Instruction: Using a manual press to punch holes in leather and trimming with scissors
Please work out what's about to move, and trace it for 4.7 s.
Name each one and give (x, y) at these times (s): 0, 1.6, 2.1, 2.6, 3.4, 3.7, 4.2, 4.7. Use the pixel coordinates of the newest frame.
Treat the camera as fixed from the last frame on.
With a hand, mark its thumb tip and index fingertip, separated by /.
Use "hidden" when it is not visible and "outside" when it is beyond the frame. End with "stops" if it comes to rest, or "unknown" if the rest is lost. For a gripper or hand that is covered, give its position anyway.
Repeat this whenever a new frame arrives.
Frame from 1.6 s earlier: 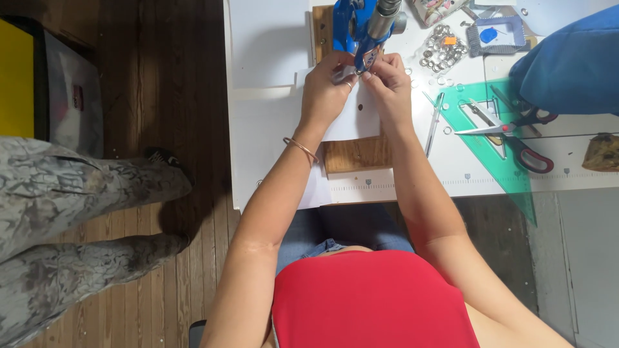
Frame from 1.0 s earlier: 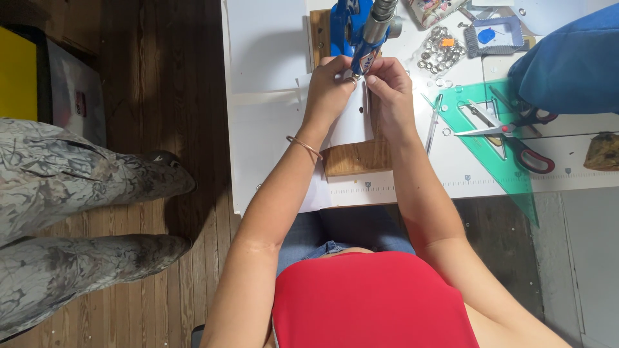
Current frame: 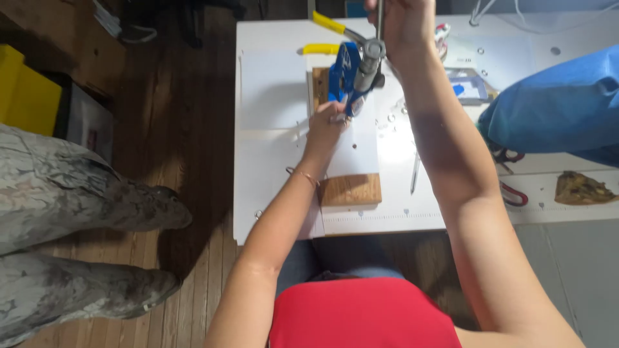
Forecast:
white sheet with two holes: (352, 143) (360, 140) (357, 141) (356, 141) (351, 130) (351, 141) stops
metal press lever: (381, 15) (414, 59) (413, 61) (410, 63) (394, 84) (394, 81) hidden hidden
left hand: (345, 122)/(349, 112) (359, 119)/(352, 108) (349, 124)/(353, 112) (346, 126)/(350, 110) (347, 123)/(349, 111) (346, 127)/(349, 118) (343, 125)/(344, 117) (318, 140)/(299, 132)
right hand: outside (568, 126)/(549, 118) unknown

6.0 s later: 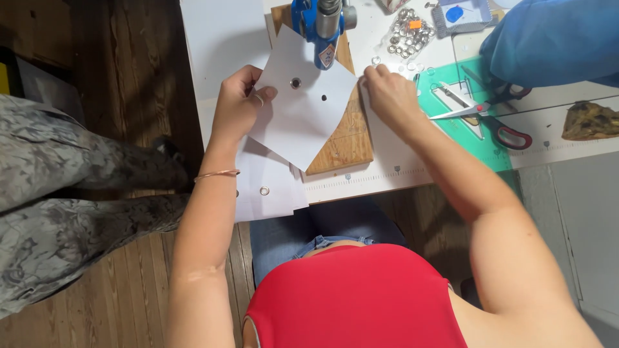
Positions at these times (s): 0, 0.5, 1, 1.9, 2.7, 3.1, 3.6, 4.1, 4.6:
white sheet with two holes: (302, 99) (297, 107) (274, 120) (273, 120) (278, 119) (301, 126) (304, 104) (320, 101) (324, 100)
silver eyelet: hidden hidden (401, 50) (391, 40) hidden hidden hidden hidden (319, 71)
left hand: (271, 91)/(267, 92) (263, 96)/(269, 90) (245, 108)/(250, 105) (246, 108)/(250, 108) (241, 112)/(244, 107) (276, 129)/(272, 123) (281, 91)/(277, 83) (316, 82)/(311, 64) (321, 80)/(316, 73)
right hand: (368, 81)/(373, 80) (396, 55)/(392, 48) (407, 54)/(396, 45) (385, 47)/(391, 37) (346, 84)/(343, 72) (326, 127)/(328, 100) (333, 91)/(333, 82) (338, 82)/(331, 71) (330, 79)/(328, 61)

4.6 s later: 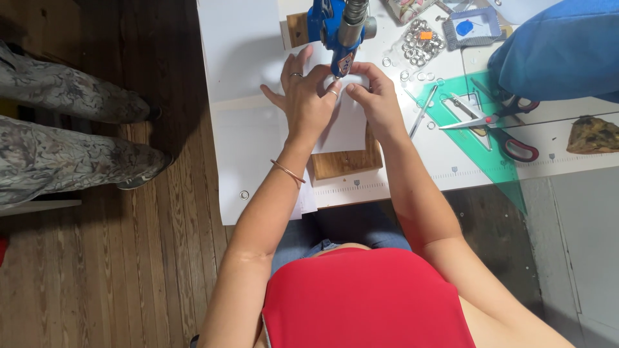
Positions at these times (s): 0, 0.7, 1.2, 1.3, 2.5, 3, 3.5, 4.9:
white sheet with two holes: (340, 106) (341, 105) (339, 104) (340, 104) (340, 107) (339, 106) (341, 106) (325, 104)
thin metal washer ring: (387, 62) (387, 62) (387, 65) (387, 68) (388, 71) (387, 84) (394, 108) (348, 98)
left hand: (337, 87)/(333, 80) (334, 88)/(334, 84) (334, 88)/(333, 86) (334, 88)/(333, 86) (333, 89)/(335, 85) (333, 89)/(334, 88) (330, 88)/(333, 84) (300, 97)/(280, 71)
right hand: (348, 86)/(347, 69) (393, 84)/(391, 67) (389, 68)/(387, 63) (389, 68)/(389, 67) (392, 73)/(390, 69) (415, 86)/(412, 72) (408, 118)/(396, 111) (350, 95)/(350, 97)

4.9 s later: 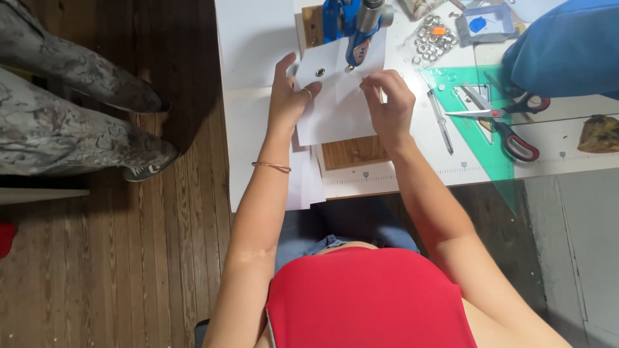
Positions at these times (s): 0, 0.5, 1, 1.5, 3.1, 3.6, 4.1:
white sheet with two holes: (339, 92) (332, 94) (333, 94) (348, 99) (356, 92) (355, 96) (353, 97)
thin metal washer ring: (364, 83) (351, 70) (348, 69) hidden hidden hidden hidden
left hand: (314, 84)/(296, 59) (314, 86)/(310, 64) (310, 88)/(306, 63) (344, 72)/(344, 68) (346, 71)/(349, 65) (349, 70)/(350, 64) (348, 78)/(349, 63)
right hand: (365, 81)/(366, 82) (353, 71)/(356, 68) (351, 74)/(353, 67) (354, 75)/(350, 58) unknown

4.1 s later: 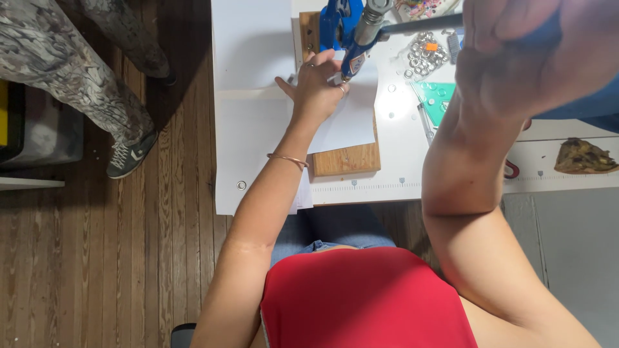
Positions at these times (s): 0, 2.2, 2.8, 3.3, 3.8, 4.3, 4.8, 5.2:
white sheet with two holes: (346, 106) (345, 109) (336, 102) (345, 113) (344, 130) (340, 141) (347, 142) (341, 129)
silver eyelet: hidden hidden (351, 79) (364, 91) (363, 117) (363, 140) (371, 143) (358, 144)
left hand: (343, 87)/(344, 73) (347, 84)/(338, 81) (319, 84)/(295, 60) (299, 89)/(289, 83) (328, 124)/(324, 109) (287, 133)/(303, 133) (308, 134)/(312, 149) (310, 141)/(311, 111)

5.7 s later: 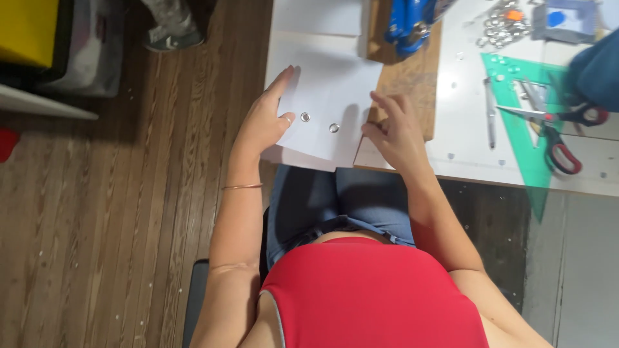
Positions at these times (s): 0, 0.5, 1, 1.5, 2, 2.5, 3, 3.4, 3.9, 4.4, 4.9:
white sheet with two holes: (325, 108) (305, 110) (309, 101) (311, 92) stops
silver eyelet: (334, 128) (314, 136) (322, 120) (319, 113) stops
left hand: (289, 116)/(292, 69) (259, 129)/(245, 102) (277, 128)/(261, 92) (318, 39)/outside (308, 24)/(326, 7) (310, 23)/(322, 7) (295, 12)/(319, 2) (304, 13)/(313, 16) (301, 9)/(314, 13) (311, 22)/(322, 6) (353, 29)/(352, 7)
right hand: (365, 129)/(371, 94) (317, 153)/(321, 114) (325, 139)/(326, 99) (326, 137)/(327, 96) (370, 138)/(379, 90) (376, 118)/(386, 73) (376, 115)/(385, 71) (378, 117)/(386, 72) stops

